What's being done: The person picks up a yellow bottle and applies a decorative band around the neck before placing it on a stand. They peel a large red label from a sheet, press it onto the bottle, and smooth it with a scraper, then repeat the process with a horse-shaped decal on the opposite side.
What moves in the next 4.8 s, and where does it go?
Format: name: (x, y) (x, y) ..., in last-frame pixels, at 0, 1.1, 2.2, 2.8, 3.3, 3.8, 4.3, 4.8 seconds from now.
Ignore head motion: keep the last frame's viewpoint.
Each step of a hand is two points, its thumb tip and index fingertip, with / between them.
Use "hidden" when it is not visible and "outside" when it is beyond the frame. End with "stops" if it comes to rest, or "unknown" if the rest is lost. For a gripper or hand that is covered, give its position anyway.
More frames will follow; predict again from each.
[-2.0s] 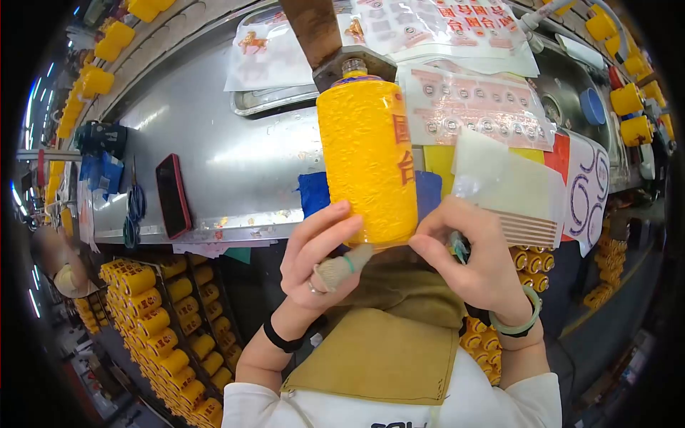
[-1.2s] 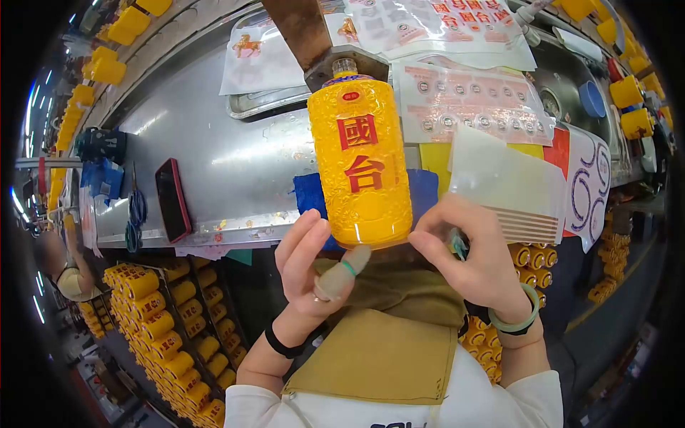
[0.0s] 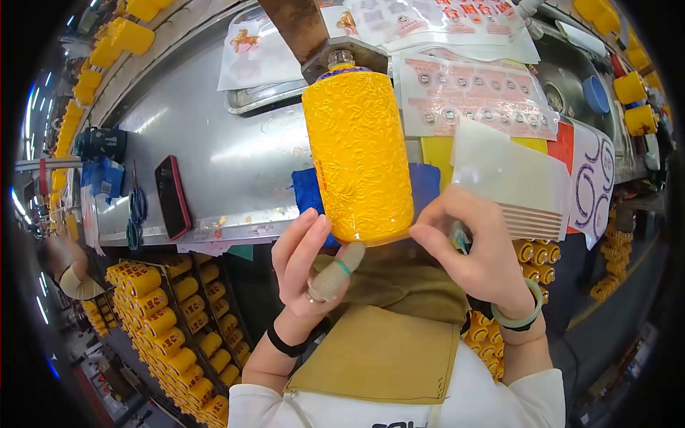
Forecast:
green and black scraper: (460, 236) (465, 250) (456, 234) (451, 236) (458, 226) (442, 230) (476, 222) (489, 227)
left hand: (348, 242)/(356, 241) (351, 241)/(347, 237) (367, 241)/(379, 239) (361, 239)/(357, 230) (351, 236)/(330, 215) (353, 237)/(348, 223) (370, 247)/(380, 246) (358, 239)/(366, 236)
right hand: (418, 233)/(427, 228) (412, 252)/(423, 245) (412, 233)/(424, 228) (408, 233)/(422, 228) (416, 224)/(428, 214) (393, 236)/(411, 217) (447, 203)/(437, 207) (500, 183)/(471, 187)

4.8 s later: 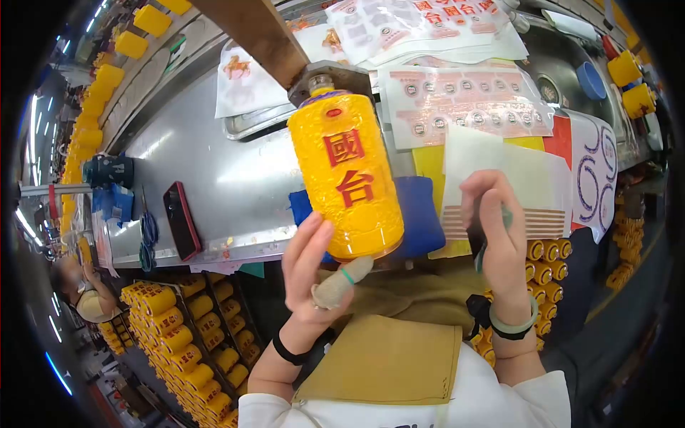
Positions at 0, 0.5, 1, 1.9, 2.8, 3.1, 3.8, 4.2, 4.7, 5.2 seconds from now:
green and black scraper: (478, 235) (462, 170) (322, 73) (432, 147) (409, 171) (410, 171) (410, 172) (466, 145) (469, 79) (541, 83)
thin gold stripe decal: (380, 255) (366, 257) (361, 259) (356, 258) hidden hidden hidden hidden hidden hidden
left hand: (352, 254)/(358, 252) (376, 238)/(325, 196) (364, 236)/(304, 176) (374, 256)/(304, 175) (332, 179)/(297, 122) (332, 165)/(292, 114) (324, 134)/(305, 102) (294, 181)/(264, 134) (298, 183)/(286, 142) (298, 175)/(299, 141)
right hand: (486, 191)/(459, 196) (445, 185)/(440, 142) (342, 78)/(313, 59) (454, 140)/(444, 112) (354, 186)/(381, 116) (353, 187)/(380, 115) (352, 188)/(380, 118) (426, 137)/(429, 138) (451, 73)/(452, 68) (521, 87)/(543, 86)

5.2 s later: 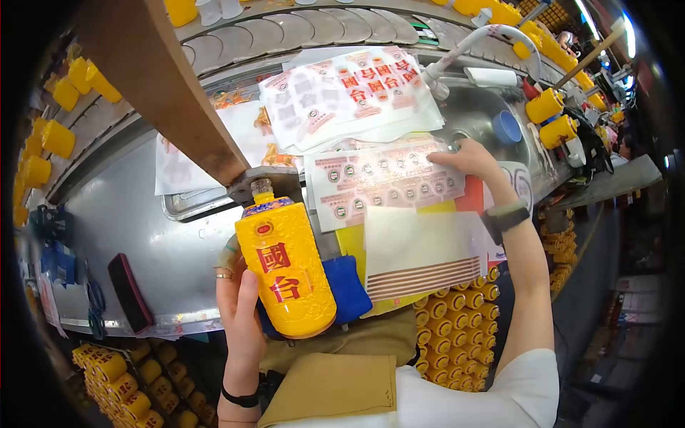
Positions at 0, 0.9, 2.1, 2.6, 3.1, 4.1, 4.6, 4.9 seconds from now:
green and black scraper: (455, 147) (460, 133) (350, 285) (347, 288) stops
round seal decal with text: hidden (440, 135) (301, 300) stops
left hand: (246, 271)/(241, 236) (333, 344)/(251, 265) (303, 324)/(247, 264) (307, 329)/(247, 267) stops
right hand: (435, 155)/(457, 147) (451, 132)/(450, 128) (307, 299)/(324, 276) stops

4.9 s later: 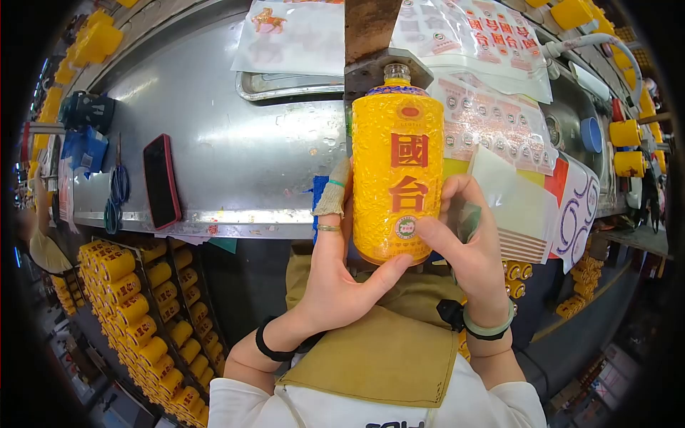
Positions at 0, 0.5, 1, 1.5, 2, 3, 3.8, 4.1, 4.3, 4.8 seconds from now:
green and black scraper: (467, 220) (468, 220) (454, 229) (403, 230) (483, 208) (447, 265) (434, 280) (443, 273) (455, 257) (465, 250)
round seal decal with text: (406, 227) (406, 228) (407, 227) (405, 227) (403, 228) (388, 226) (433, 220) (412, 223) (397, 224) (411, 226)
right hand: (413, 225)/(437, 198) (411, 226)/(438, 197) (442, 217)/(448, 189) (425, 236)/(399, 206) (497, 192)/(493, 174) (457, 245)/(459, 232) (433, 262)/(442, 251) (449, 256)/(457, 246) (461, 243)/(465, 236) (476, 231)/(471, 229)

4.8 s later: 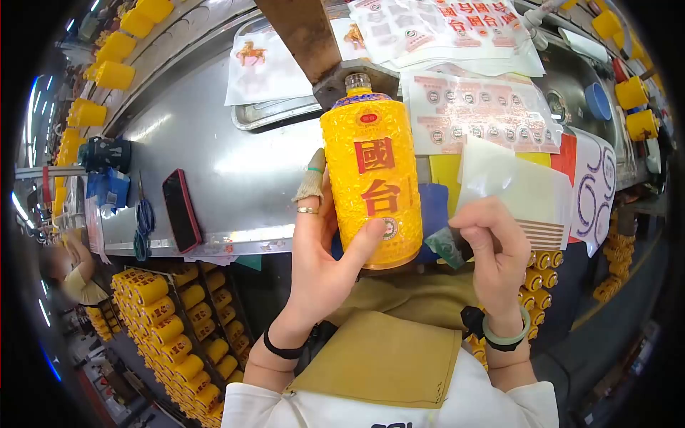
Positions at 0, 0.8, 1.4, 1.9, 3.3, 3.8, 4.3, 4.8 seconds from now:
green and black scraper: (451, 246) (403, 227) (400, 249) (447, 247) hidden (453, 245) (449, 249) (450, 256)
left hand: (379, 223)/(338, 154) (322, 210)/(321, 155) (268, 219)/(317, 167) (382, 239)/(331, 167) (410, 245)/(361, 174) (406, 241)/(360, 178) (424, 265)/(354, 170) (401, 265)/(398, 237)
right hand: (461, 225)/(454, 224) (414, 233)/(385, 200) (406, 292)/(392, 290) (453, 237)/(456, 223) unknown

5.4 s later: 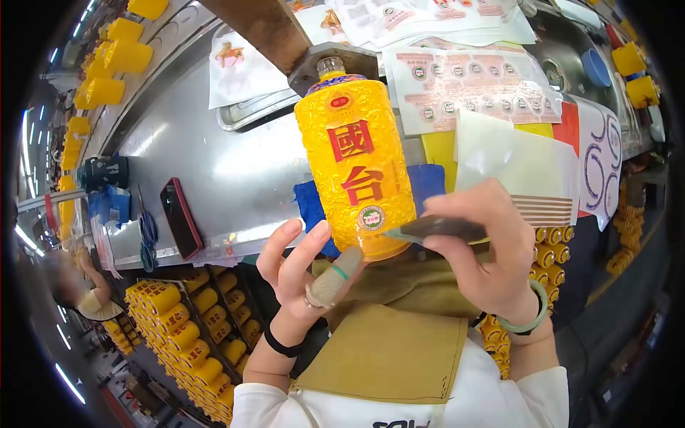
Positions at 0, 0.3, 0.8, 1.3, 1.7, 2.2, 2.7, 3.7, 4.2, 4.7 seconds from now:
green and black scraper: (433, 230) (408, 239) (456, 214) (407, 252) (409, 250) (430, 230) (406, 251) (387, 215) (400, 227) (435, 250)
thin gold stripe decal: (385, 256) (383, 256) (378, 257) (373, 257) (373, 257) (381, 256) (369, 257) (378, 256) stops
round seal decal with text: (371, 218) (373, 218) (374, 217) (375, 218) (388, 214) (408, 205) (407, 204) (387, 210) (377, 213) (367, 220)
left hand: (356, 250)/(358, 254) (359, 247)/(345, 242) (370, 248)/(386, 251) (355, 249)/(349, 251) (368, 241)/(310, 188) (379, 244)/(312, 194) (380, 243)/(315, 188) (368, 247)/(310, 190) (364, 249)/(310, 190) (376, 249)/(314, 198)
right hand: (429, 235)/(428, 206) (420, 245)/(408, 229) (451, 221)/(460, 195) (423, 255)/(414, 239) (422, 254)/(407, 238) (434, 242)/(422, 220) (420, 255)/(408, 238) (419, 230)/(396, 209) (409, 279)/(388, 280) (441, 240)/(442, 227)

